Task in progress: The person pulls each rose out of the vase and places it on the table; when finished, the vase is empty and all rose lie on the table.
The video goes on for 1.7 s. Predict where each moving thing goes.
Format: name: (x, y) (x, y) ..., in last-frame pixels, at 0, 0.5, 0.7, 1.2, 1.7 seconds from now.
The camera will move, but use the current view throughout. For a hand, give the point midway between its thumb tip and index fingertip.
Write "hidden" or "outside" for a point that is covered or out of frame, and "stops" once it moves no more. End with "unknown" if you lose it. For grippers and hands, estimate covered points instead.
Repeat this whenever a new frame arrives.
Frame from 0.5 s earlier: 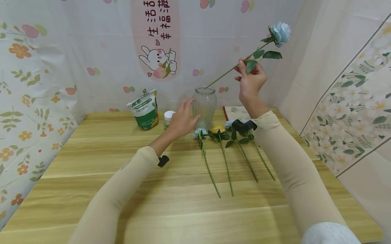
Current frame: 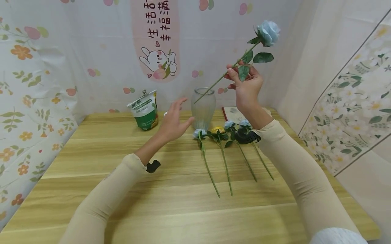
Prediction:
light blue rose: (244, 57) (225, 79) (212, 92) (194, 118) (186, 131)
left hand: (193, 107) (179, 120) (174, 124) (167, 129) (165, 128)
right hand: (235, 63) (218, 89) (208, 102) (193, 129) (186, 141)

